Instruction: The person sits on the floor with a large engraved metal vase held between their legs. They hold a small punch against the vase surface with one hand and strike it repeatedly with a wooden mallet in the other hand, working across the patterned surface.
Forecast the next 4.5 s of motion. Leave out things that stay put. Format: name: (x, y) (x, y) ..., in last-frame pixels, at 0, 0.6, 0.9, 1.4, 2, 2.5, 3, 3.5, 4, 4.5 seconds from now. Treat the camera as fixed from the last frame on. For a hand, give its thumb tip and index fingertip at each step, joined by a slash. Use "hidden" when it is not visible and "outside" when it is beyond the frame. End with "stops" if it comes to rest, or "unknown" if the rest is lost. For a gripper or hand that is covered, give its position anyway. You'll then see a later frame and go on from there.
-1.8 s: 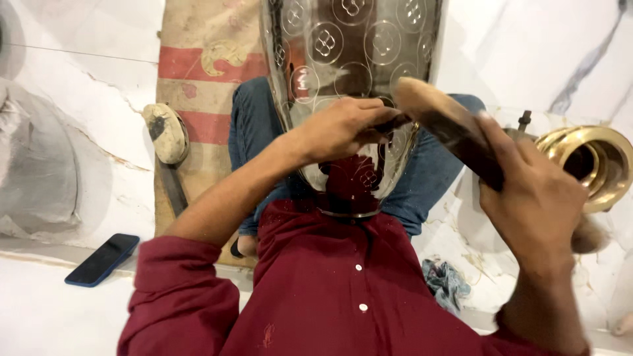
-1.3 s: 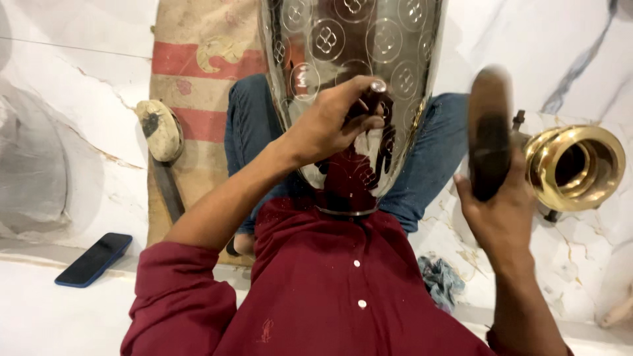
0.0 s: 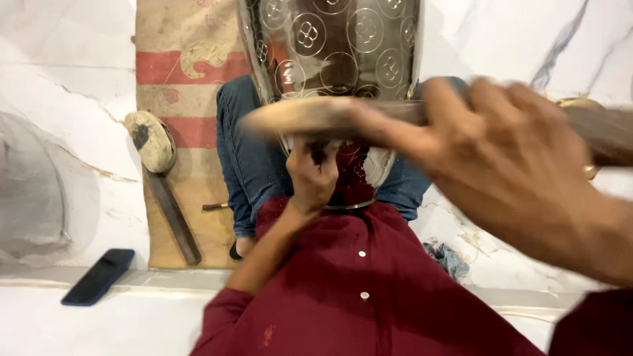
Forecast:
small dark metal punch: (318, 152) (315, 138) (313, 142) (337, 129) (392, 139) (399, 106) (394, 124) (379, 111) (338, 118) (320, 157)
long wooden mallet stick: (465, 127) (493, 113) (412, 108) (458, 108) (478, 177) (467, 170) (460, 156) (508, 126) (478, 105) (462, 134)
left hand: (330, 142)/(319, 125) (337, 134)/(320, 120) (333, 133)/(317, 122) (353, 131)/(346, 114) (376, 151)/(407, 135) (390, 130)/(415, 104) (380, 139)/(412, 116) (374, 127)/(395, 100) (355, 126)/(347, 103) (328, 139)/(311, 129)
right hand: (431, 134)/(355, 105) (469, 104)/(405, 68) (402, 125)/(357, 67) (455, 123)/(452, 90) (444, 172)/(465, 168) (435, 181)/(489, 155) (446, 187)/(478, 146) (465, 142)/(516, 109) (478, 136)/(444, 72) (405, 126)/(334, 111)

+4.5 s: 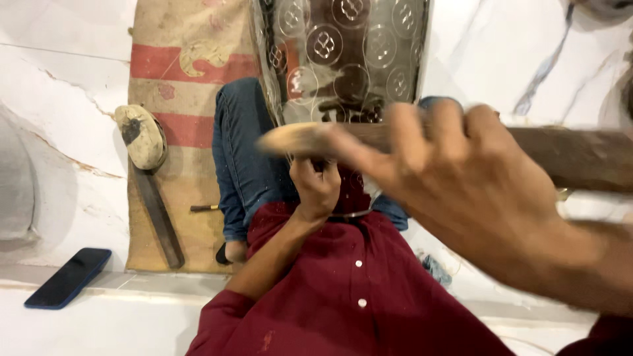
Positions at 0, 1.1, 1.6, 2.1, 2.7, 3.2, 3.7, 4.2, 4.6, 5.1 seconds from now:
small dark metal punch: (318, 164) (308, 151) (338, 128) (378, 141) (344, 47) (358, 24) (390, 87) (341, 86) (319, 108) (375, 56)
long wooden mallet stick: (465, 150) (468, 125) (481, 144) (451, 181) (419, 177) (486, 169) (473, 152) (477, 61) (454, 54) (499, 120)
left hand: (327, 147)/(311, 136) (319, 140)/(316, 133) (351, 130)/(352, 114) (365, 154)/(389, 138) (363, 67)/(370, 37) (371, 47)/(375, 8) (377, 105)/(402, 81) (357, 97)/(350, 74) (341, 97)/(325, 82) (382, 76)/(391, 43)
right hand: (411, 139)/(343, 120) (404, 125)/(338, 98) (471, 144)/(432, 103) (425, 190)/(447, 178) (406, 195)/(433, 163) (427, 168)/(464, 140) (458, 172)/(483, 128) (481, 105)/(463, 9) (462, 69)/(391, 4) (465, 146)/(513, 90)

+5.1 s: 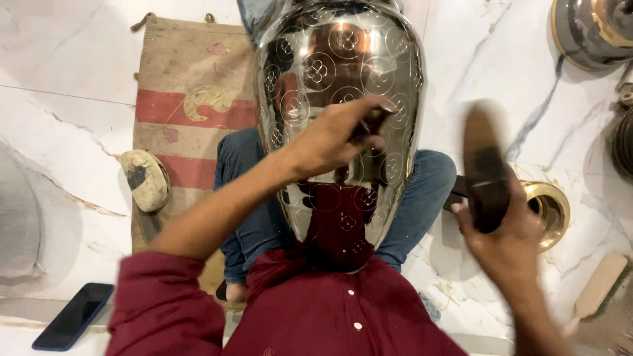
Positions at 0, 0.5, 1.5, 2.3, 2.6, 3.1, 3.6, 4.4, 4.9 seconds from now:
small dark metal punch: (372, 121) (398, 162) (330, 148) (313, 165) (317, 170) (354, 140) (388, 152) (387, 150) (342, 152)
long wooden mallet stick: (487, 188) (480, 218) (446, 117) (471, 113) (432, 139) (508, 119) (507, 196) (485, 191) (477, 161)
left hand: (378, 140)/(388, 110) (382, 176)/(416, 159) (348, 151)/(338, 133) (335, 157)/(317, 149) (336, 155)/(320, 140) (364, 152)/(365, 127) (380, 166)/(400, 146) (377, 168)/(401, 142) (354, 159)/(354, 135)
right hand: (455, 207)/(500, 162) (445, 223)/(477, 211) (463, 158)/(417, 82) (436, 124)/(365, 87) (425, 143)/(356, 92) (485, 153)/(500, 83) (468, 203)/(491, 195) (473, 205)/(500, 181) (485, 185)/(458, 128)

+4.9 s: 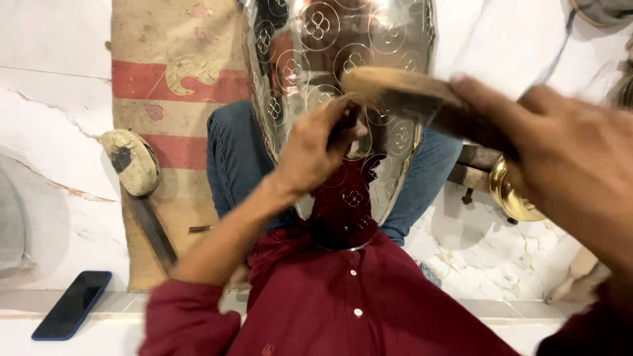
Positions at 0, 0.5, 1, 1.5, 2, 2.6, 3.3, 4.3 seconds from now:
small dark metal punch: (344, 123) (316, 149) (313, 136) (334, 122) (398, 135) (419, 111) (406, 130) (321, 154)
long wooden mallet stick: (490, 127) (424, 109) (486, 85) (481, 99) (529, 159) (485, 204) (498, 182) (434, 97)
left hand: (357, 130)/(357, 103) (342, 139)/(330, 131) (338, 131)/(316, 118) (354, 130)/(344, 112) (391, 152)/(414, 125) (398, 128)/(430, 101) (391, 147)/(422, 120) (341, 139)/(323, 123)
right hand: (497, 153)/(470, 92) (435, 132)/(374, 60) (460, 103)/(400, 42) (482, 142)/(444, 72) (482, 169)/(531, 141) (447, 207)/(496, 193) (473, 195)/(503, 161) (447, 116)/(350, 77)

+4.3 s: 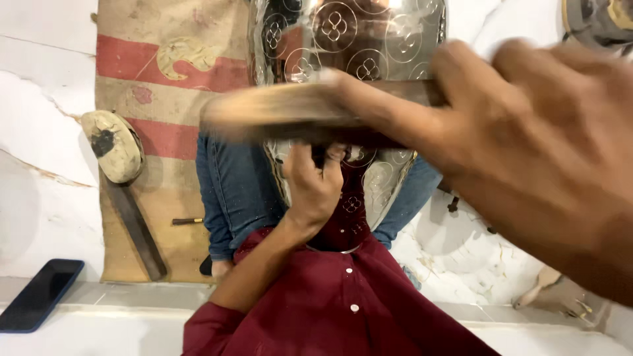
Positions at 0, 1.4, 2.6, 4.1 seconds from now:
large engraved metal vase: (349, 87) (349, 87) (349, 87) (340, 104)
small dark metal punch: (318, 155) (341, 123) outside hidden
long wooden mallet stick: (445, 114) (512, 104) (431, 194) hidden
left hand: (340, 142)/(323, 124) (359, 132)/(353, 117) (254, 27)/outside (233, 90)/(233, 128)
right hand: (454, 132)/(363, 85) (482, 141)/(456, 79) (415, 206)/(460, 184) (364, 71)/(349, 69)

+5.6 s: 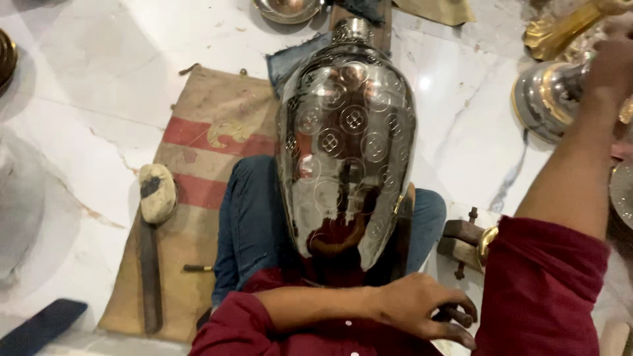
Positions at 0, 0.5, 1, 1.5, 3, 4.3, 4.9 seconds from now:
small dark metal punch: (450, 314) (379, 290) (326, 190) (373, 208) (373, 209) (371, 196) (322, 220)
long wooden mallet stick: (401, 235) (401, 235) (425, 241) (421, 257) (455, 259) (466, 239) (411, 204)
left hand: (457, 353)/(469, 334) (376, 295)/(378, 282) (344, 203)/(341, 185) (363, 224)/(390, 201) (366, 212)/(382, 195) (368, 211)/(384, 187) (340, 211)/(332, 202)
right hand: (599, 17)/(602, 0) (462, 185)/(477, 166) (406, 258)/(437, 231) (420, 285)/(438, 241) (446, 264)/(460, 223) (455, 239)/(473, 191) (414, 207)/(357, 172)

